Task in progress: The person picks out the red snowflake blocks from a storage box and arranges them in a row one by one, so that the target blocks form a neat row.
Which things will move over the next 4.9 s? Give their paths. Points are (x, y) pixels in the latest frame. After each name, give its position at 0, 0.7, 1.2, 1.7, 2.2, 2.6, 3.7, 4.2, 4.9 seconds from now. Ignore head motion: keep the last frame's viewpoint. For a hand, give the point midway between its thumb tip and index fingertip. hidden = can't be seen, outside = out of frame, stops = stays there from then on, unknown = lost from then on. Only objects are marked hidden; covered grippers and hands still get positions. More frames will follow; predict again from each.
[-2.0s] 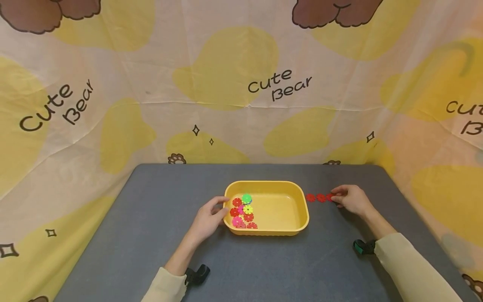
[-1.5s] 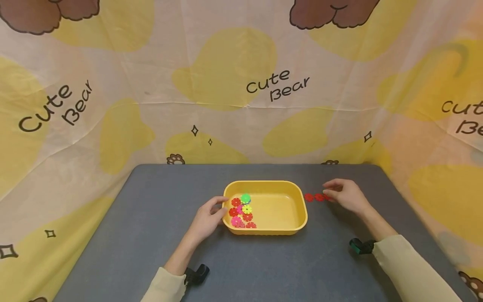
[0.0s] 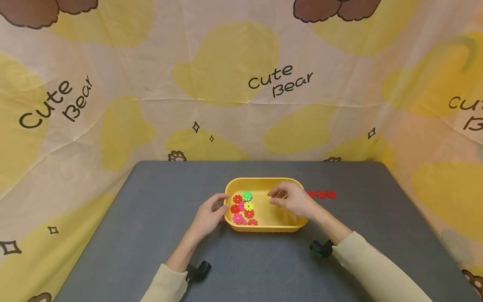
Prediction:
red snowflake block: (242, 221) (242, 221) (242, 221) (242, 221) (240, 221) (240, 221) (248, 209) (260, 205) (286, 196)
right hand: (266, 200) (249, 211) (239, 217) (237, 221) (238, 224) (237, 223) (244, 210) (257, 206) (284, 196)

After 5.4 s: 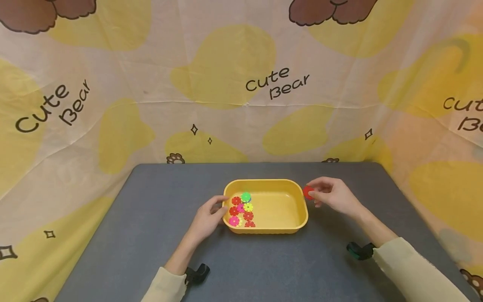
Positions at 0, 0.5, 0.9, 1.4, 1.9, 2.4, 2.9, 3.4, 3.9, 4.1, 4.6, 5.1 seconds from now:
red snowflake block: (308, 193) (329, 188) (339, 192) stops
right hand: (305, 192) (327, 186) (336, 189) (337, 193) (338, 194) (329, 188) (309, 185) (290, 189) (270, 198) (264, 201) (251, 209) (245, 215)

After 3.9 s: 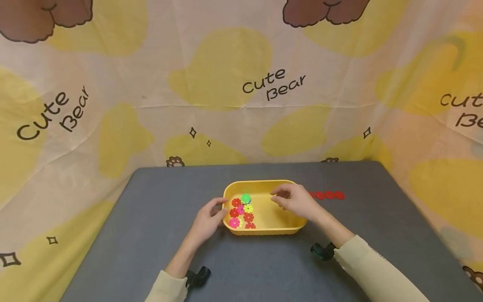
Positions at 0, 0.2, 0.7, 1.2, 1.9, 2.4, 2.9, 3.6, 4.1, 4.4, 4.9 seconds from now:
right hand: (268, 199) (263, 202) (250, 210) (244, 216) (242, 218) (242, 218) (242, 219) (243, 220) (243, 220) (243, 219) (243, 215)

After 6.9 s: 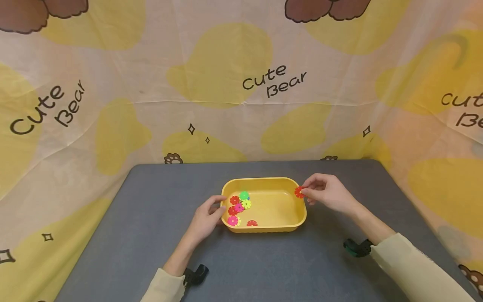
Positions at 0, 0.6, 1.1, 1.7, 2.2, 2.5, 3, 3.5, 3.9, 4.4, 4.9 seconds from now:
red snowflake block: (300, 192) (329, 186) (345, 189) (349, 193) stops
right hand: (299, 192) (329, 185) (346, 187) (347, 191) (348, 190) (343, 182) (313, 180) (284, 186) (267, 196) (251, 209) (244, 222)

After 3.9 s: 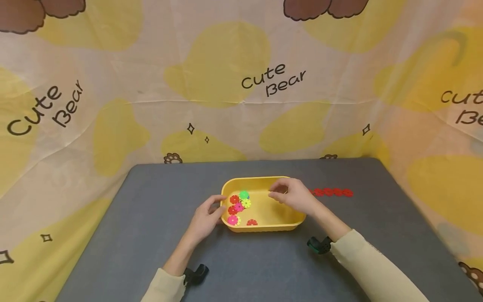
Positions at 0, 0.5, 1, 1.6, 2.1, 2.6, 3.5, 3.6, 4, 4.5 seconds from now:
red snowflake block: (252, 222) (252, 222) (252, 222) (251, 221) (250, 220) (250, 219) (257, 207) (259, 206) (268, 202) (293, 190)
right hand: (266, 195) (251, 209) (244, 221) (244, 219) (245, 221) (245, 219) (254, 207) (256, 206) (266, 202) (291, 189)

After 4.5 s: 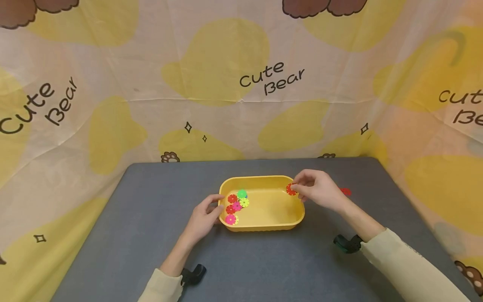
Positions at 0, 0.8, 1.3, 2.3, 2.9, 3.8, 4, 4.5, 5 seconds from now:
red snowflake block: (291, 190) (334, 171) (352, 174) (356, 191) (357, 192) hidden hidden (356, 193) (356, 193)
right hand: (289, 189) (335, 170) (353, 174) (355, 189) (356, 187) (325, 171) (314, 171) (288, 177) (262, 186)

